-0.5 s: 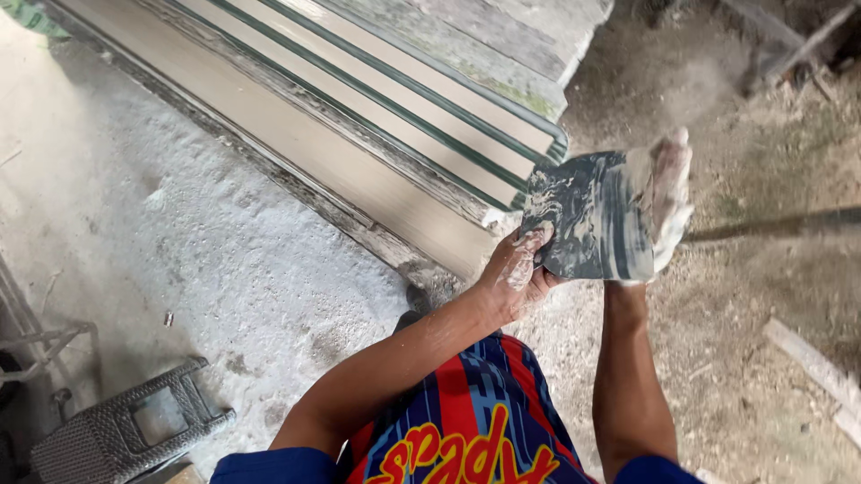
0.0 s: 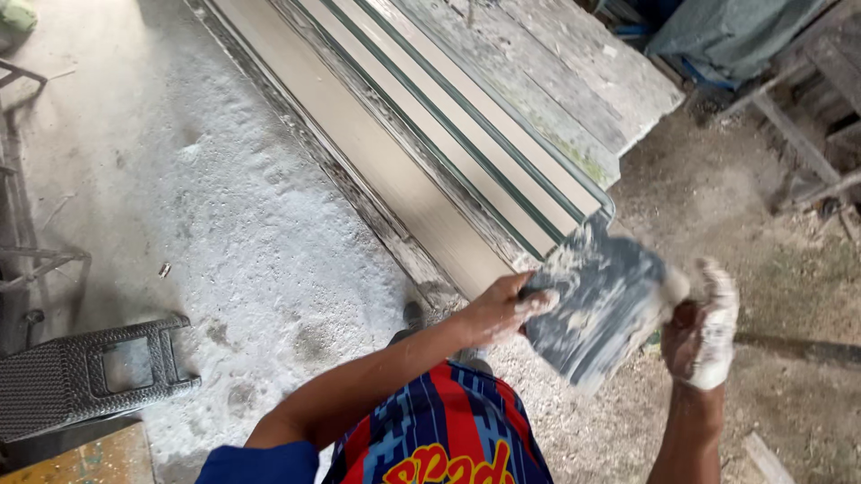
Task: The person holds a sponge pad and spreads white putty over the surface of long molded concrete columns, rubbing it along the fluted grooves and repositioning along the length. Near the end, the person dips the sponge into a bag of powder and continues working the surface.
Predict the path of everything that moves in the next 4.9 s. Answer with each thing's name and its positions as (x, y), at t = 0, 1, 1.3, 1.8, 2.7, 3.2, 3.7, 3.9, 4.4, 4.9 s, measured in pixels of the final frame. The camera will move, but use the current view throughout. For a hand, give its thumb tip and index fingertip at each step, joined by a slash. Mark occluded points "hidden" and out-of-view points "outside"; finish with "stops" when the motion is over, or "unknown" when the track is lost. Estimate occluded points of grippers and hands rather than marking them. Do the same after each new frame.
dark putty-smeared scraper plate: (599, 298) (158, 139) (108, 101) outside outside outside outside outside outside outside
left hand: (546, 295)/(558, 280) (159, 182)/(154, 172) (94, 127)/(104, 123) outside outside outside outside outside outside outside
right hand: (703, 319)/(703, 284) (125, 84)/(113, 85) (38, 7)/outside outside outside outside outside outside outside outside

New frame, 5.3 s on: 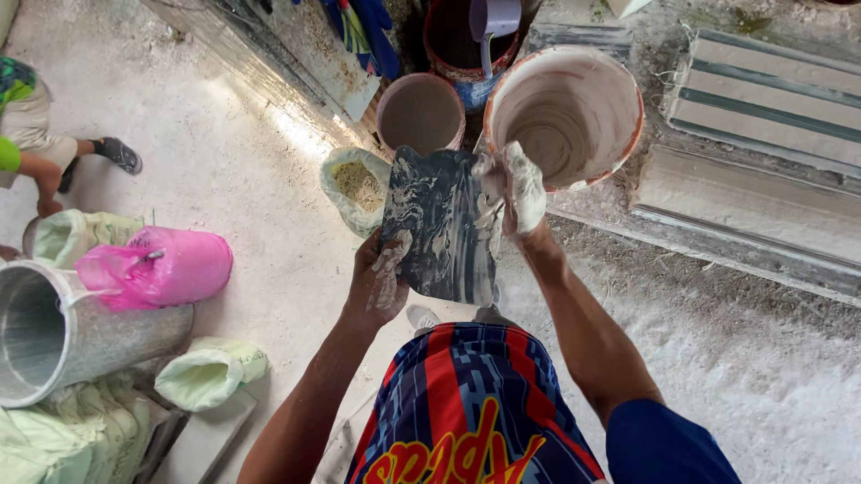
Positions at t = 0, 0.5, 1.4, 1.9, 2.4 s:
dark putty-smeared scraper plate: (443, 225) (431, 195) (440, 233) (379, 204) (253, 240)
left hand: (403, 241)/(409, 220) (405, 217)/(408, 210) (407, 264)/(415, 246) (349, 232)/(353, 222) (236, 260)/(239, 261)
right hand: (517, 149)/(489, 163) (541, 242)/(507, 259) (523, 199)/(500, 172) (445, 214)/(422, 225) (360, 210)/(367, 209)

